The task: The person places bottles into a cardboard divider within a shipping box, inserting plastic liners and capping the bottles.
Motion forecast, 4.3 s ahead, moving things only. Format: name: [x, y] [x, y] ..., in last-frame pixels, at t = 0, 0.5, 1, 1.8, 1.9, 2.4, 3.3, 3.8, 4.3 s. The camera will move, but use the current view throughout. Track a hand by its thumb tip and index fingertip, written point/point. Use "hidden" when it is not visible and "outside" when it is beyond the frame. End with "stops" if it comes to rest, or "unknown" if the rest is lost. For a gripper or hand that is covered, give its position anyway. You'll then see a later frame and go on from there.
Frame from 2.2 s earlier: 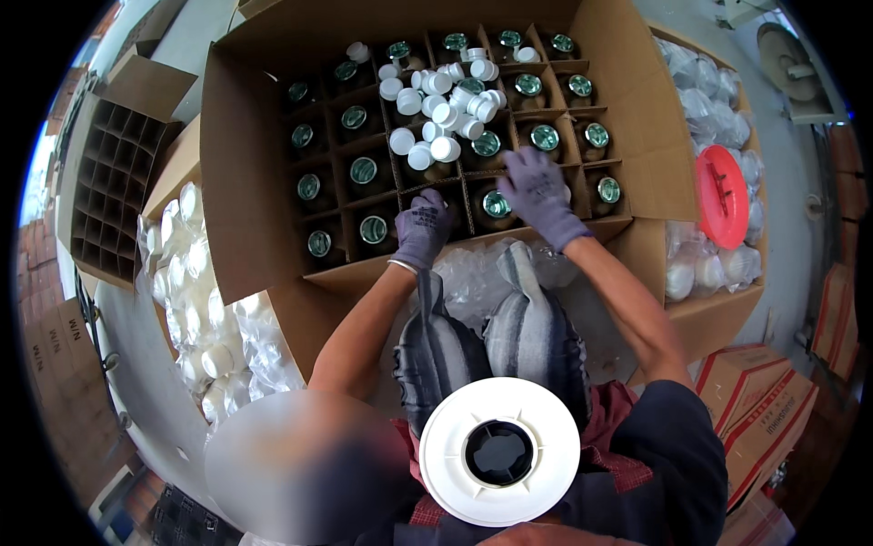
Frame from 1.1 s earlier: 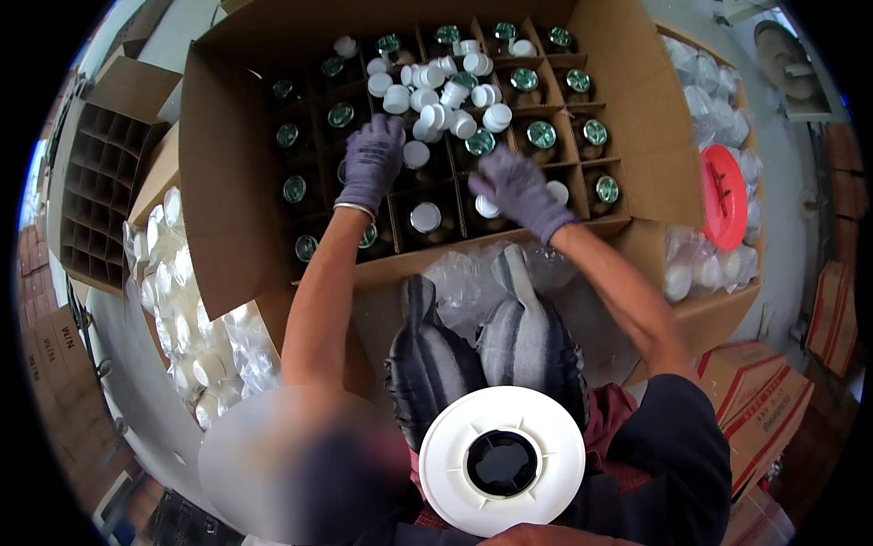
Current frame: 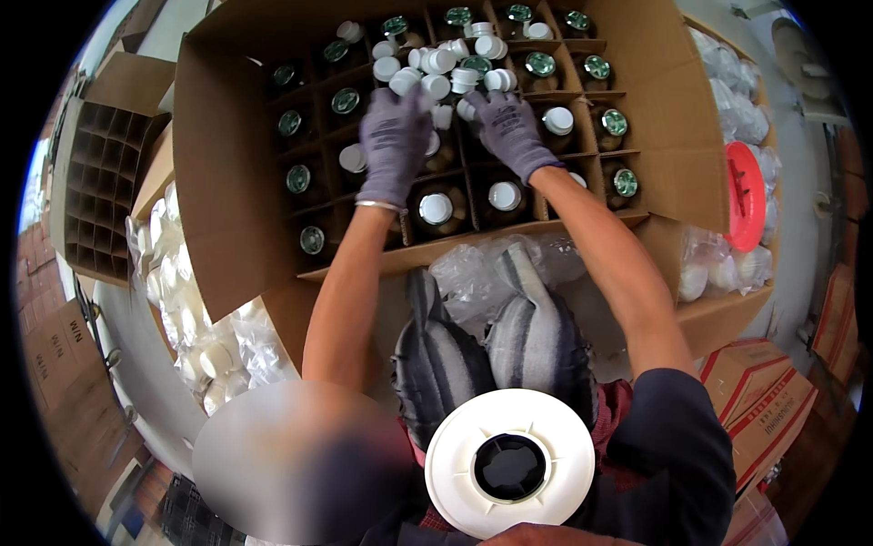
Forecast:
small white plastic cap: [402, 85] [282, 176] [290, 181] stops
small white plastic cap: [468, 108] [475, 121] [485, 127] stops
small white plastic cap: hidden hidden [426, 120] [362, 217] [362, 219] [363, 221] stops
small white plastic cap: hidden [490, 79] [490, 79] [600, 112] [598, 114] [598, 118] [609, 117] stops
small white plastic cap: hidden hidden hidden hidden [423, 88] [424, 87] [310, 230] [310, 238] [310, 247]
small white plastic cap: hidden hidden hidden hidden hidden hidden [398, 81] [398, 81] [287, 115]
left hand: [418, 117]/[404, 87] [296, 172]/[287, 172] [426, 119]/[403, 118] [376, 213]/[350, 216] [376, 214]/[351, 221] [434, 100]/[412, 81] [320, 228]/[298, 218] [376, 114]/[367, 90] [304, 111]/[286, 111]
right hand: [474, 124]/[473, 97] [463, 136]/[482, 101] [479, 114]/[494, 93] [597, 106]/[611, 107] [591, 113]/[610, 114] [589, 126]/[616, 103] [614, 187]/[628, 173] [559, 136]/[571, 127] [493, 78]/[508, 56]

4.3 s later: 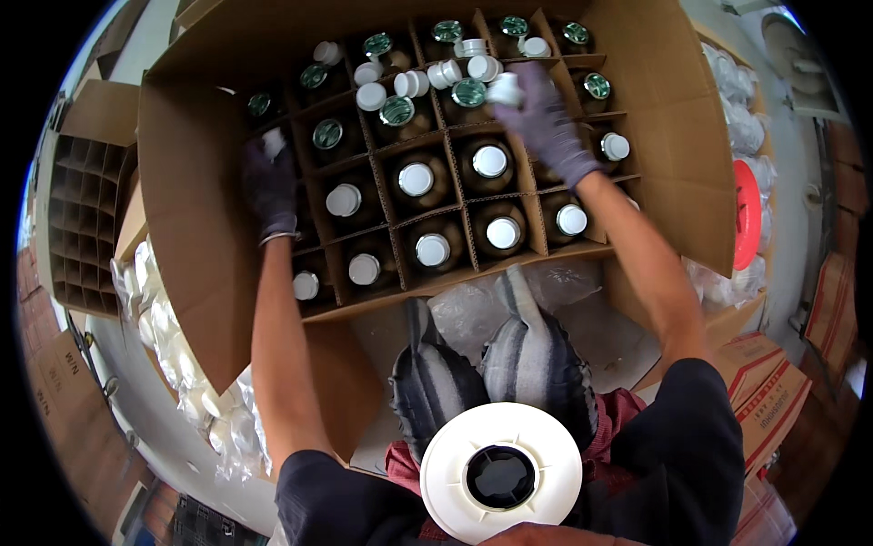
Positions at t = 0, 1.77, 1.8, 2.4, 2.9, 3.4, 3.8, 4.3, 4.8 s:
small white plastic cap: [505, 90] [600, 84] stops
small white plastic cap: [371, 97] [328, 129] stops
small white plastic cap: [484, 68] [484, 68] [484, 68] [540, 84] [542, 78] [538, 86] stops
small white plastic cap: [411, 85] [411, 85] [411, 85] [411, 85] [409, 105] [395, 109] stops
small white plastic cap: [445, 74] [445, 74] [445, 74] [445, 74] [445, 74] [436, 71] [460, 89] stops
small white plastic cap: [368, 74] [368, 74] [368, 74] [368, 74] [368, 74] [371, 70] [373, 67] [310, 75] [255, 89]
left hand: [291, 138]/[271, 137] [334, 132]/[323, 111] [337, 130]/[324, 111] [365, 112]/[351, 94] [411, 109]/[401, 93] [398, 74]/[372, 69] [371, 75]/[360, 63] [389, 70]/[359, 68] [269, 84]/[251, 77]
right hand: [496, 100]/[513, 76] [544, 79]/[539, 51] [525, 79]/[516, 51] [528, 89]/[531, 70] [519, 78]/[526, 61] [444, 84]/[439, 60] [457, 101]/[460, 75] [457, 93]/[454, 75] [448, 95]/[455, 80]

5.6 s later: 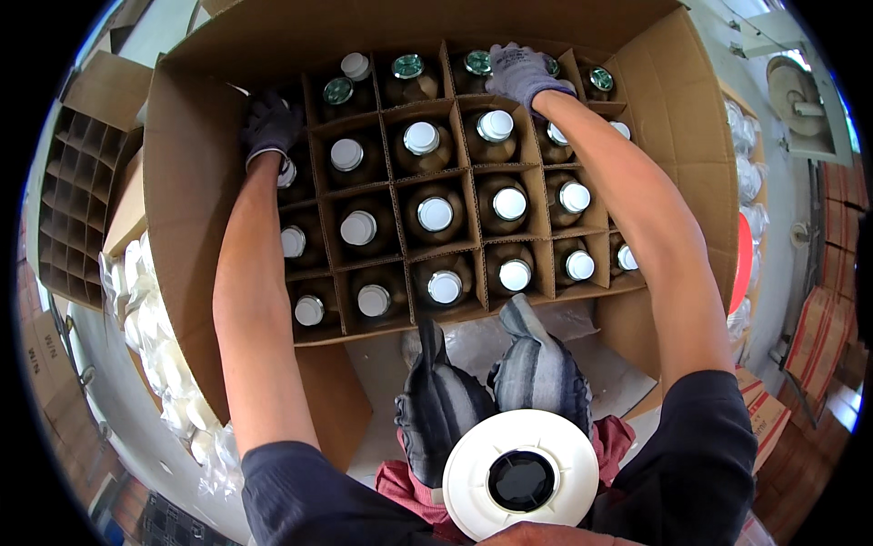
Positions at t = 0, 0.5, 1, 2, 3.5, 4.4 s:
small white plastic cap: [493, 73] [477, 64] [484, 60] [493, 66] stops
small white plastic cap: [355, 66] [365, 65] [351, 76] [356, 87] stops
small white plastic cap: [572, 93] [572, 93] [572, 93] [598, 82] [608, 78] [608, 79]
left hand: [293, 102]/[269, 92] [372, 66]/[353, 47] [350, 76]/[340, 82] [380, 96]/[351, 63] [380, 100]/[359, 69] [387, 98]/[365, 70]
right hand: [490, 84]/[497, 63] [462, 77]/[480, 41] [475, 83]/[499, 49] [580, 89]/[599, 65] [588, 86]/[602, 69] outside

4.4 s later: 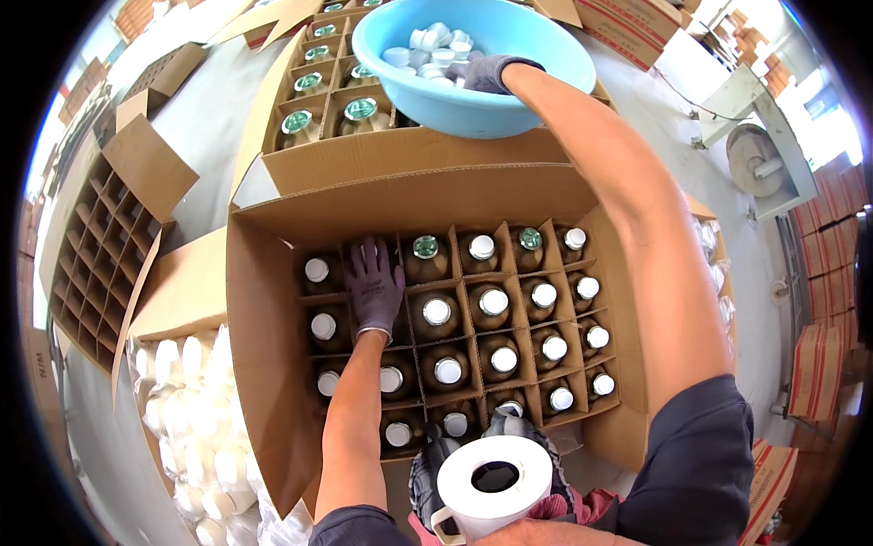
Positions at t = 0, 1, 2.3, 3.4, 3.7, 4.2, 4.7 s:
white thermos shell with handle: [491, 508] [491, 508] [491, 508] [491, 508] outside outside outside
white round thermos base with black center: [494, 476] [494, 476] [494, 476] [494, 476] outside outside outside
small white plastic cap: hidden [421, 241] [418, 246] [433, 279] stops
small white plastic cap: hidden [433, 261] [527, 237] stops
left hand: [394, 269]/[376, 243] [391, 264]/[373, 236] [393, 264]/[378, 238] [428, 454]/[440, 426] outside outside outside
right hand: [448, 101]/[432, 77] [426, 271]/[417, 233] [418, 256]/[415, 228] [553, 425]/[552, 408] outside outside outside

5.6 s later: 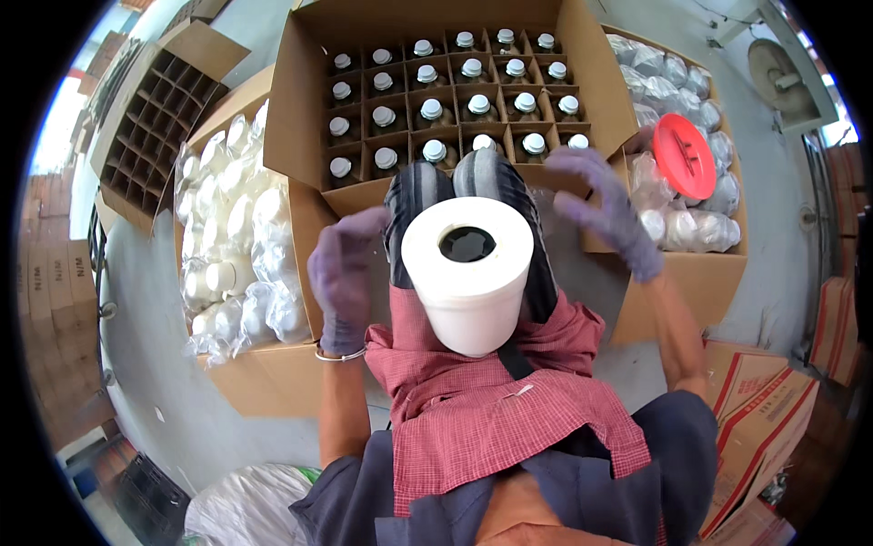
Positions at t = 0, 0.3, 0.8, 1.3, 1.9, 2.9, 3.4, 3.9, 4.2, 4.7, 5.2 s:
white thermos shell with handle: [471, 293] [471, 293] [471, 293] [471, 293] [471, 293] [471, 293] [417, 315] [388, 295] [380, 297] [379, 307] [389, 310]
white round thermos base with black center: [467, 244] [467, 244] [467, 244] [429, 92] [462, 98] [466, 93] stops
silver glass thermos liner: [531, 149] [531, 149] [531, 149] hidden hidden [456, 106] hidden hidden hidden hidden hidden
white thermos cup: [476, 349] [476, 349] [476, 349] [476, 349] [476, 349] [476, 349] [508, 336] [632, 192] [690, 174] [695, 176] [688, 45]
red plastic dish: [683, 157] [683, 157] [683, 157] [683, 157] [683, 157] [683, 157] [683, 157] [683, 157] [683, 157] [688, 158] [647, 34]
left hand: [355, 226]/[398, 208] [355, 233]/[402, 215] [374, 250]/[379, 192] [392, 113]/[417, 97] [454, 140]/[457, 109] [393, 71]/[412, 46] [377, 313]/[371, 289] [386, 318]/[364, 282] [376, 319]/[353, 285] [369, 328]/[337, 295] [374, 322]/[357, 294]
right hand: [542, 240]/[534, 198] [528, 241]/[527, 196] [537, 214]/[527, 175] [446, 127]/[435, 81] [480, 105]/[491, 101] [534, 197]/[550, 136] [503, 382]/[519, 290] [619, 212]/[661, 177] [685, 168]/[696, 149] [658, 166]/[665, 162] [645, 105]/[641, 88]

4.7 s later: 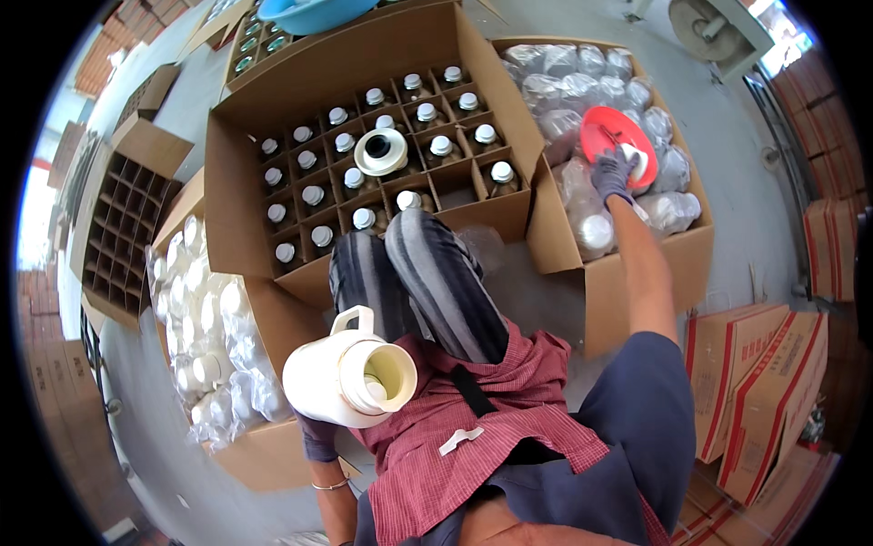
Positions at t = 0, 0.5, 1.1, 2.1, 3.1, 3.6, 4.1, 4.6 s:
white thermos shell with handle: [346, 378] [357, 379] [367, 390] [340, 366] [415, 350] [415, 350] [415, 350] [423, 355]
white round thermos base with black center: [381, 150] [381, 150] [381, 150] [381, 150] [389, 144] [362, 167] [391, 244] [401, 315]
white thermos cup: [632, 161] [572, 31] [309, 216] [332, 184] stops
red plastic dish: [618, 146] [514, 39] [321, 198] stops
left hand: [342, 400]/[304, 376] [345, 394]/[323, 371] [346, 405]/[325, 384] [348, 369]/[344, 339] [422, 340]/[421, 307] [363, 242]/[367, 215] [423, 308]/[433, 253] [396, 355]/[402, 308]
right hand: [591, 165]/[598, 157] [543, 113]/[533, 97] [366, 203]/[361, 197] [336, 412]/[303, 313] [397, 156]/[381, 140] [392, 193]/[378, 144] [393, 260]/[354, 198] [437, 222]/[414, 220]

